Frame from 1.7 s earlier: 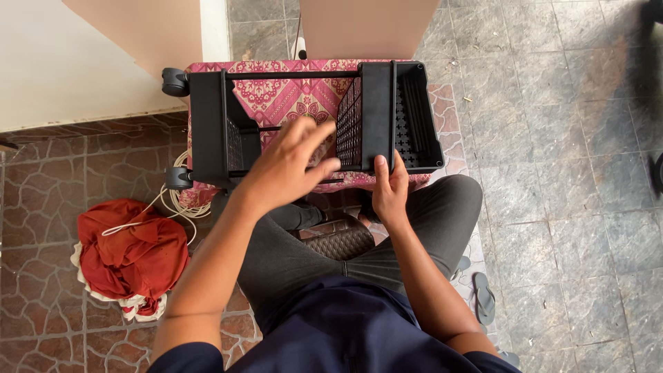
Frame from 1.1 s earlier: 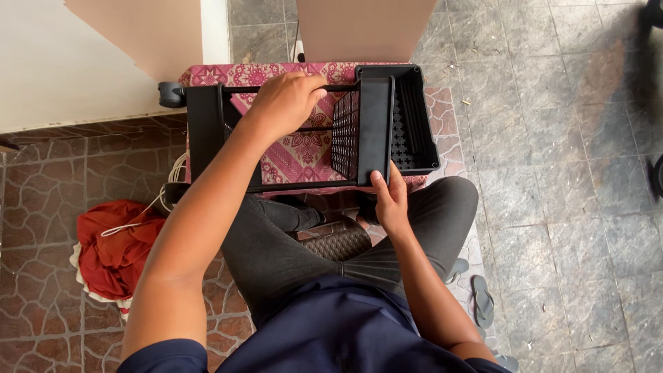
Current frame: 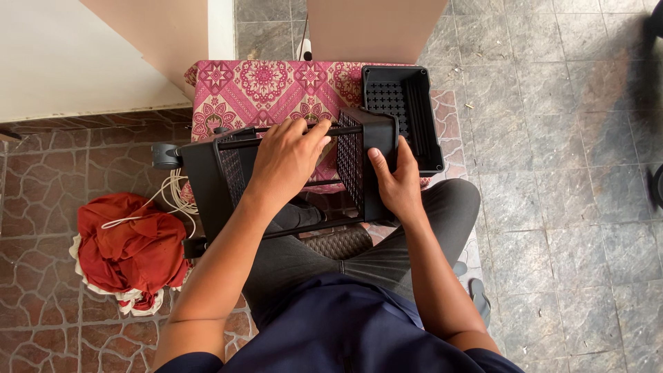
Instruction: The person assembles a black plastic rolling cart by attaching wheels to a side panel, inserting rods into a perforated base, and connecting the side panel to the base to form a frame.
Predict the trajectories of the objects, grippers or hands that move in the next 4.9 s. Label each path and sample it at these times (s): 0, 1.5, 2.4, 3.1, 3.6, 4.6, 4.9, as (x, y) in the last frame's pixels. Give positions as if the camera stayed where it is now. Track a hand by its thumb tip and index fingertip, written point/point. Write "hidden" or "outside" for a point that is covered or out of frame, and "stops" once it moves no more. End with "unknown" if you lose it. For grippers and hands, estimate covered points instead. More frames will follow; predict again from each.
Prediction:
black wheeled cart base with rods: (218, 186) (216, 172) (212, 166) (213, 176) (221, 186) (220, 191) (226, 205)
black perforated basket tray: (367, 166) (366, 158) (360, 140) (368, 164) (369, 174) stops
left hand: (328, 141)/(325, 120) (331, 123)/(326, 93) (344, 202)/(335, 194) (335, 137)/(329, 122) (340, 164)/(329, 156) (339, 178)/(328, 163) (244, 148)/(211, 138)
right hand: (370, 149)/(375, 140) (376, 159)/(373, 152) (367, 144)/(358, 137) (374, 168)/(371, 157) (377, 136)/(373, 139) (369, 154)/(370, 145) (376, 156)/(380, 134)

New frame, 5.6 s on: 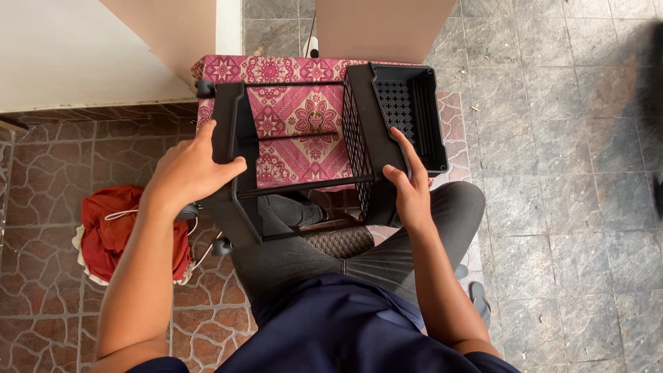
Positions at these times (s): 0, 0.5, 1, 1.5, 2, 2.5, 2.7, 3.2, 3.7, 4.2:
black wheeled cart base with rods: (234, 150) (241, 106) (248, 111) (248, 104) (247, 108) (232, 97) (227, 107) (224, 107) (235, 113) (238, 116)
black perforated basket tray: (371, 143) (367, 112) (371, 115) (378, 109) (381, 112) (382, 120) (382, 129) (379, 126) (381, 120) (380, 118)
left hand: (240, 167)/(205, 124) (253, 150)/(222, 101) (261, 160)/(229, 119) (263, 158)/(232, 127) (277, 158)/(234, 131) (309, 80)/(295, 68) (306, 106)/(294, 92) (301, 131)/(291, 118) (372, 162)/(361, 123) (374, 160)/(360, 135)
right hand: (388, 171)/(391, 129) (366, 164)/(377, 130) (364, 148)/(377, 134) (364, 148)/(381, 139) (360, 145)/(383, 137) (358, 154)/(378, 144) (401, 126)/(405, 111) (394, 122)/(388, 119) (394, 130)/(390, 129) (391, 129)/(381, 129)

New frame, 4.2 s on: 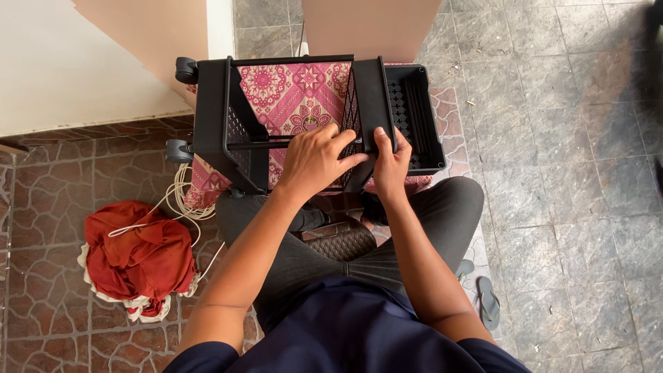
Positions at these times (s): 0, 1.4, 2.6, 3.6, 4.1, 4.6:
black wheeled cart base with rods: (226, 124) (219, 129) (221, 132) (216, 139) (222, 136) (220, 135)
black perforated basket tray: (369, 119) (365, 120) (368, 128) (367, 144) (366, 135) (366, 129)
left hand: (364, 161)/(349, 136) (363, 164)/(345, 150) (341, 148)/(322, 111) (320, 103)/(321, 92) (341, 159)/(326, 131) (344, 181)/(339, 171)

